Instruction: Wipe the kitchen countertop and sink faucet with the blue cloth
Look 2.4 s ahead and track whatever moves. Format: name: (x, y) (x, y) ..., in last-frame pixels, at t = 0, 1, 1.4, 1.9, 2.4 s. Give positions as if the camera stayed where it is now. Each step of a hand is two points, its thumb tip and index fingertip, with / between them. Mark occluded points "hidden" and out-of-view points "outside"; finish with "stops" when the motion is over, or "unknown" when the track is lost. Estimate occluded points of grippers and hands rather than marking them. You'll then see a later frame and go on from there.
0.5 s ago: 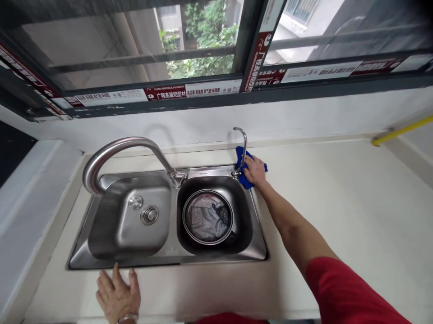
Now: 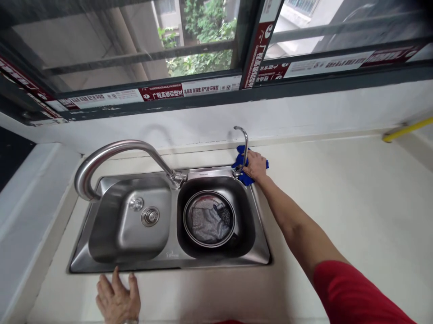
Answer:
blue cloth: (247, 167) (253, 178) (259, 201) (267, 231) (243, 229)
right hand: (240, 164)/(242, 155) (246, 177)/(247, 167) (252, 202)/(254, 189) (260, 232)/(260, 219) (241, 218)/(239, 209)

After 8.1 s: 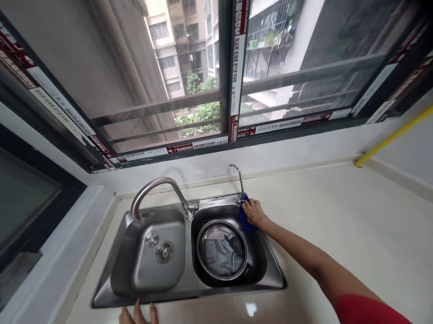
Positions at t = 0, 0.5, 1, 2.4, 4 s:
blue cloth: (246, 216) (249, 210) (249, 212) (280, 288) (251, 211)
right hand: (248, 219)/(244, 207) (251, 209)/(244, 200) (250, 207)/(243, 197) (285, 288)/(272, 270) (256, 211)/(248, 202)

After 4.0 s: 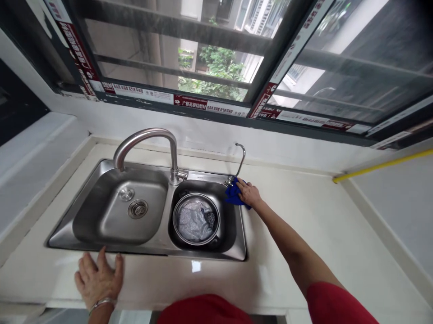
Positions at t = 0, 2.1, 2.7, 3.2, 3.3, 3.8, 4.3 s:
blue cloth: (235, 193) (250, 273) (221, 272) (176, 268) (170, 264) (161, 240) (165, 202)
right hand: (240, 194)/(235, 184) (261, 282)/(253, 259) (227, 273)/(221, 253) (180, 262)/(177, 251) (175, 260)/(170, 247) (166, 237)/(157, 226) (171, 201)/(166, 190)

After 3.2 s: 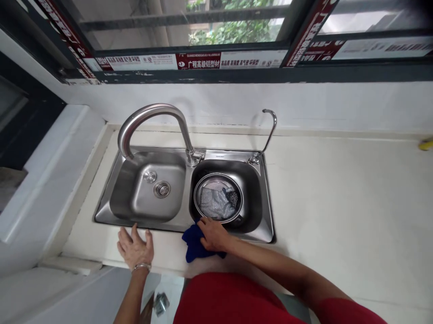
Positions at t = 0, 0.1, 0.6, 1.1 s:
blue cloth: (198, 243) (192, 239) (182, 218) (183, 183)
right hand: (201, 239)/(198, 228) (197, 236)/(191, 224) (187, 215)/(177, 206) (188, 182)/(182, 171)

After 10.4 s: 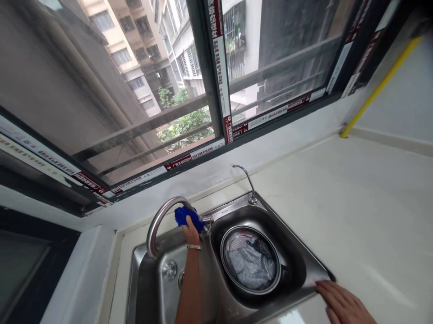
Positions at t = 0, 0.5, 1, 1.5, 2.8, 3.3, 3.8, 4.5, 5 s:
blue cloth: (189, 218) (162, 216) (152, 216) (165, 233) (163, 203) (186, 206) (193, 214) (205, 213) (206, 215)
left hand: (187, 213)/(188, 211) (145, 208)/(161, 200) (154, 216)/(153, 224) (164, 229)/(163, 206) (186, 201)/(185, 200) (201, 213)/(199, 215) (204, 216)/(201, 210) (215, 207)/(210, 201) (213, 211)/(210, 207)

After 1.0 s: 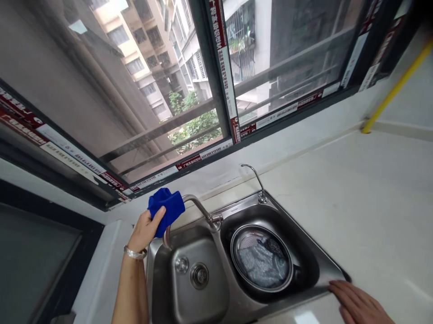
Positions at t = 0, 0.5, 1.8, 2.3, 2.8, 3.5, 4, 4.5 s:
blue cloth: (166, 209) (178, 224) (175, 199) (197, 203) (203, 211) (215, 211) (216, 213) (205, 211)
left hand: (168, 208)/(167, 217) (177, 221)/(176, 200) (196, 198)/(195, 197) (211, 211)/(209, 212) (214, 213)/(211, 208) (225, 205)/(220, 199) (222, 209)/(220, 205) (213, 210)/(210, 205)

